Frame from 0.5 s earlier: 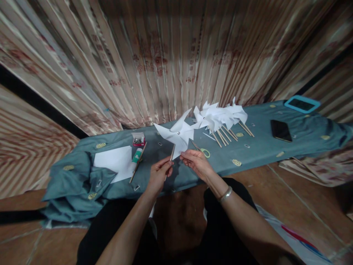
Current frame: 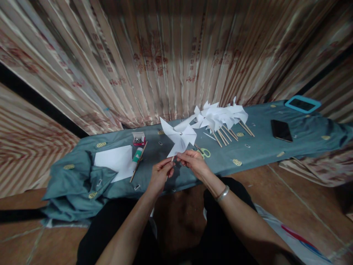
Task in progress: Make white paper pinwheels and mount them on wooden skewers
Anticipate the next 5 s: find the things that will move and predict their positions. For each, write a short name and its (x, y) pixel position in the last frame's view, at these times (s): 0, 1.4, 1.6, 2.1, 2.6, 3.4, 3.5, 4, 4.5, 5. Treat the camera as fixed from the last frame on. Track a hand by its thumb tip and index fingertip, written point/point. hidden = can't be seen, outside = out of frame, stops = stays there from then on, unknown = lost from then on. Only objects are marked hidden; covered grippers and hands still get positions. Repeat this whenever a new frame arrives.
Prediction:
right hand: (177, 154)/(180, 159) (190, 144)/(192, 147) (188, 146)/(190, 149) (185, 150)/(187, 155) (180, 154)/(181, 157) (199, 140)/(200, 143) (200, 140)/(201, 139) (191, 145)/(193, 149) (187, 147)/(188, 153) (181, 150)/(183, 158)

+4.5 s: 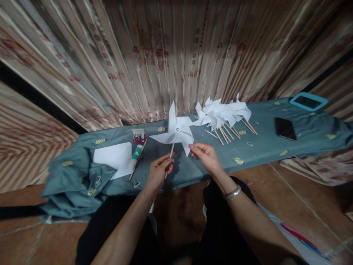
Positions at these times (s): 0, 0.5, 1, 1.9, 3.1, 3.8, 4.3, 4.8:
left hand: (174, 158)/(175, 154) (176, 159)/(176, 154) (177, 159)/(177, 158) (178, 160)/(179, 160) (176, 159)/(177, 155) (177, 159)/(177, 155) (179, 159)/(179, 155) (180, 160)/(180, 157)
right hand: (188, 145)/(189, 151) (182, 148)/(183, 156) (178, 151)/(179, 158) (173, 155)/(178, 161) (189, 144)/(191, 146) (186, 146)/(188, 151) (180, 150)/(183, 155) (175, 152)/(180, 158)

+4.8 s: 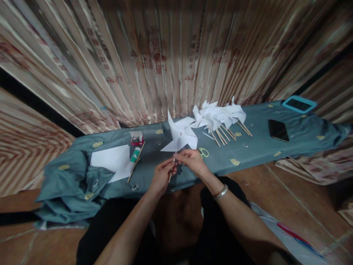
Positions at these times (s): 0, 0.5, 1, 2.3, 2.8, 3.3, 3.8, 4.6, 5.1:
white paper pinwheel on a wooden skewer: (180, 135) (172, 128) (180, 120) (190, 123) stops
square white paper sheet: (114, 160) (114, 160) (114, 160) (112, 161) (111, 162) (111, 164) (110, 164) (149, 163) (175, 164)
green and white glue stick: (135, 155) (135, 155) (135, 155) (135, 155) (135, 155) (135, 155) (126, 159) (130, 151) (130, 151)
left hand: (178, 162)/(178, 159) (176, 155)/(176, 152) (177, 153)/(175, 149) (124, 178)/(126, 169) (121, 177)/(126, 177) (120, 176)/(125, 177) (117, 178)/(121, 179) (154, 175)/(159, 174) (183, 179)/(185, 173)
right hand: (172, 154)/(178, 161) (170, 164)/(173, 166) (190, 150)/(190, 152) (172, 157)/(173, 159) (170, 161)/(169, 162) (170, 160)/(170, 162) (169, 160)/(170, 162) (176, 158)/(176, 142) (194, 170)/(186, 170)

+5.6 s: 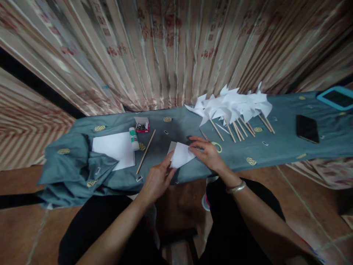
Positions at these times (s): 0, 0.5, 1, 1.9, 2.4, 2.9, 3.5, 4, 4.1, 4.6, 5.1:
square white paper sheet: (181, 155) (178, 154) (177, 153) (175, 155) (178, 155) (179, 156) (179, 155) (185, 146) (180, 153) (179, 155) (177, 166)
left hand: (174, 168)/(174, 152) (180, 180)/(183, 165) (182, 183)/(182, 164) (182, 185)/(185, 167) (178, 182)/(184, 167) (163, 193)/(170, 176) (162, 193)/(169, 176) (181, 171)/(190, 156) (182, 167)/(190, 156) (171, 167)/(177, 167) (163, 179)/(166, 177)
right hand: (190, 148)/(188, 149) (185, 147)/(183, 147) (185, 146)/(183, 147) (185, 146)/(183, 146) (188, 154)/(192, 140) (204, 148)/(204, 138) (194, 151)/(191, 149) (195, 162)/(192, 163) (191, 169)/(188, 169) (198, 157)/(186, 151) (195, 170)/(192, 170)

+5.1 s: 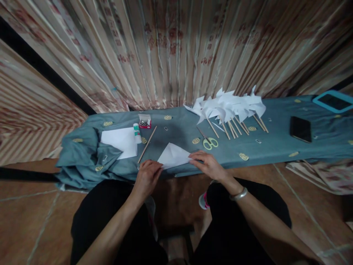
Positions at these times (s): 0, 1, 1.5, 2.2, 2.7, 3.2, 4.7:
square white paper sheet: (174, 157) (174, 155) (174, 155) (176, 155) (174, 157) (174, 157) (176, 127)
left hand: (161, 167)/(164, 167) (177, 172)/(178, 157) (178, 172)/(177, 157) (169, 173)/(173, 158) (151, 178)/(155, 163) (153, 177)/(154, 161) (161, 130)/(159, 130)
right hand: (190, 161)/(187, 162) (188, 155)/(188, 153) (189, 154)/(188, 153) (184, 159)/(188, 146) (199, 155)/(196, 148) (187, 158)/(186, 154) (209, 145)/(208, 142)

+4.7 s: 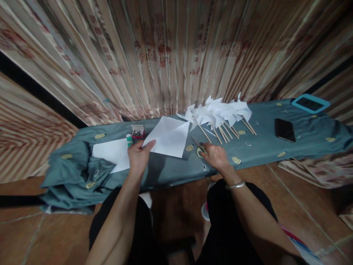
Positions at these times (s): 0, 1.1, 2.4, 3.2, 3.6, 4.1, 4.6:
square white paper sheet: (169, 136) (163, 127) (168, 130) (167, 130) (171, 132) (173, 133) (174, 135)
scissors with light green handles: (201, 149) (187, 161) stops
left hand: (155, 141)/(153, 140) (151, 134)/(150, 133) (156, 136)/(155, 138) (156, 136)/(155, 138) (159, 138)/(158, 139) (161, 139)/(159, 141) (163, 140)/(161, 140)
right hand: (203, 152)/(202, 148) (189, 167)/(181, 163) (187, 168)/(182, 164) (186, 167)/(182, 163) stops

